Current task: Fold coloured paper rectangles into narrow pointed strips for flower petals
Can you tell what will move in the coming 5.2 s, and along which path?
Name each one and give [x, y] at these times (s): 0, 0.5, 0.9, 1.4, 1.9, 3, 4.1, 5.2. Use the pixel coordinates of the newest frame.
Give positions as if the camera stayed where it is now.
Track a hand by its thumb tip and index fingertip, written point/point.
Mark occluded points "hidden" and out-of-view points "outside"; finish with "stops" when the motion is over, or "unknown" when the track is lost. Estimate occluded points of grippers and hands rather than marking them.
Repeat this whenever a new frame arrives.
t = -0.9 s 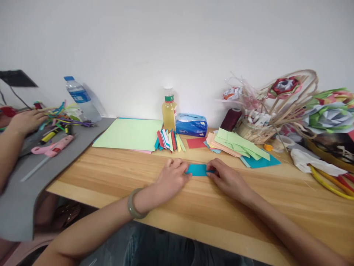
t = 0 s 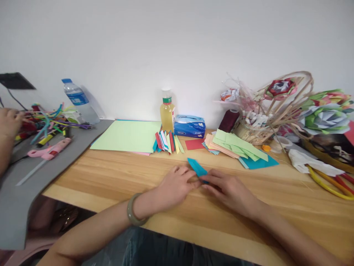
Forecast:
teal blue folded paper strip: [199, 169] [206, 182] [204, 176] [200, 174] [200, 175] [200, 174] [201, 173] [196, 173]
left hand: [189, 186]/[202, 181] [195, 184]/[203, 179] [196, 186]/[204, 178] [192, 178]/[192, 173] [193, 178]/[193, 176] [192, 174]/[191, 175] [190, 179]/[196, 174] [188, 175]/[193, 172]
right hand: [206, 184]/[199, 183] [208, 176]/[203, 177] [210, 177]/[200, 169] [207, 180]/[202, 174] [213, 177]/[209, 179] [210, 173]/[210, 178] [214, 180]/[202, 173] [210, 189]/[198, 173]

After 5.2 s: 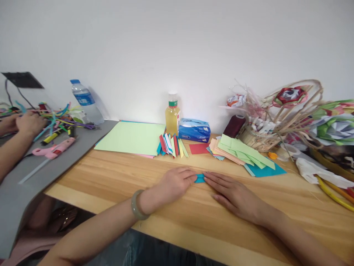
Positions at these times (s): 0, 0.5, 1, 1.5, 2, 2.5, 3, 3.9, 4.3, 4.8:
left hand: [192, 181]/[197, 177] [191, 189]/[201, 184] [193, 188]/[200, 184] [198, 183]/[198, 183] [200, 179]/[199, 179] [199, 177]/[195, 181] [194, 176]/[191, 176] [195, 176]/[193, 179] [193, 176]/[191, 175] [193, 178]/[193, 178]
right hand: [214, 196]/[202, 179] [214, 195]/[202, 179] [218, 186]/[208, 180] [217, 183]/[212, 181] [213, 177]/[213, 180] [211, 175]/[214, 179] [210, 174]/[217, 177] [208, 173]/[210, 177] [214, 174]/[216, 177] [209, 180]/[209, 182]

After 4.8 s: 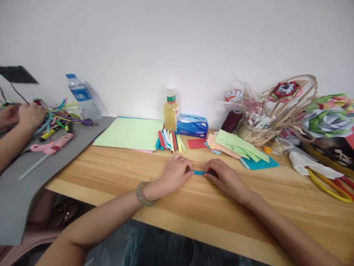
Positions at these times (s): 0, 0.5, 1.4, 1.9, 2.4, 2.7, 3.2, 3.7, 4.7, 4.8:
teal blue folded paper strip: [199, 173] [200, 173] [198, 167] [201, 174] [203, 175] [203, 171] [171, 134] [167, 135] stops
light green paper rectangle: hidden hidden hidden hidden hidden hidden hidden [243, 145] [202, 169] [201, 168]
left hand: [191, 172]/[191, 172] [200, 175]/[205, 172] [190, 165]/[186, 176] [199, 174]/[198, 182] [196, 172]/[193, 181] [192, 169]/[190, 177] [165, 140]/[164, 138] [189, 170]/[190, 170] [192, 170]/[193, 172] [190, 167]/[192, 168]
right hand: [206, 173]/[207, 175] [208, 175]/[202, 174] [216, 168]/[215, 173] [201, 175]/[201, 182] [210, 176]/[214, 185] [214, 172]/[215, 180] [247, 146]/[244, 145] [239, 152]/[237, 153] [213, 169]/[212, 172] [213, 168]/[212, 170]

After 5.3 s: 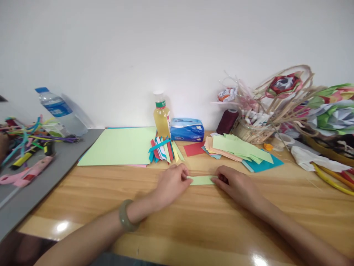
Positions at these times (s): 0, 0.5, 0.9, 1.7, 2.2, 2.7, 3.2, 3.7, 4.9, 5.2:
light green paper rectangle: [201, 180] [201, 180] [202, 180] [205, 180] [201, 180] [204, 180] [200, 180] [199, 181] [206, 187] [205, 186]
left hand: [187, 179]/[187, 177] [186, 180]/[187, 179] [187, 178]/[189, 179] [189, 188]/[197, 181] [185, 192]/[191, 188] [192, 190]/[196, 184] [183, 189]/[184, 186] [180, 186]/[181, 188] [203, 190]/[208, 190] [198, 194]/[198, 196]
right hand: [214, 177]/[219, 182] [216, 177]/[219, 181] [216, 176]/[217, 179] [205, 207]/[202, 182] [208, 209]/[204, 182] [212, 207]/[210, 182] [218, 201]/[213, 182] [219, 197]/[215, 177] [217, 208]/[209, 206] [211, 199]/[203, 195]

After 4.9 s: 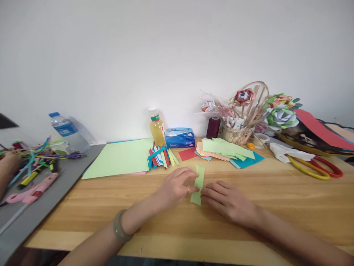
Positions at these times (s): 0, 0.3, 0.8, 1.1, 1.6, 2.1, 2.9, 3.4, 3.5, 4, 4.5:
light green paper rectangle: [198, 184] [198, 184] [196, 180] [195, 182] [195, 181] [193, 179] [194, 180] [195, 180] [196, 181] [198, 197] [203, 197]
left hand: [195, 186]/[200, 186] [192, 192]/[193, 194] [185, 189]/[191, 192] [184, 195]/[185, 196] [178, 192]/[185, 195] [182, 195]/[185, 197] [184, 193]/[187, 193] [185, 194]/[184, 196] [185, 193]/[184, 195] [185, 193]/[186, 192] [184, 191]/[190, 190]
right hand: [208, 200]/[202, 201] [203, 195]/[197, 192] [200, 191]/[198, 195] [195, 194]/[195, 197] [192, 193]/[195, 198] [195, 187]/[197, 193] [195, 189]/[196, 193] [203, 198]/[192, 195] [207, 196]/[196, 193] [202, 225]/[191, 220] [196, 177]/[196, 179]

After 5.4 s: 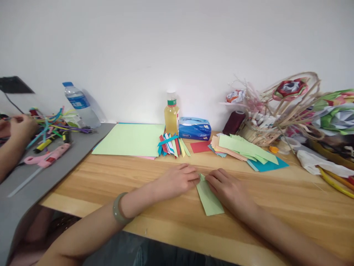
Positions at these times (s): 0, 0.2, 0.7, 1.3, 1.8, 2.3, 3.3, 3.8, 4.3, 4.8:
light green paper rectangle: [210, 196] [210, 196] [210, 196] [210, 195] [212, 196] [212, 175] [208, 172] stops
left hand: [196, 185]/[200, 183] [197, 185]/[200, 183] [199, 186]/[201, 182] [200, 185]/[201, 182] [198, 184]/[205, 182] [204, 190]/[205, 189] [201, 188]/[203, 187] [202, 187]/[202, 188] [202, 187]/[202, 189] [201, 185]/[203, 185]
right hand: [211, 180]/[207, 184] [213, 182]/[207, 184] [212, 183]/[207, 185] [215, 186]/[205, 183] [233, 202]/[219, 201] [216, 187]/[211, 191] [214, 180]/[213, 184] stops

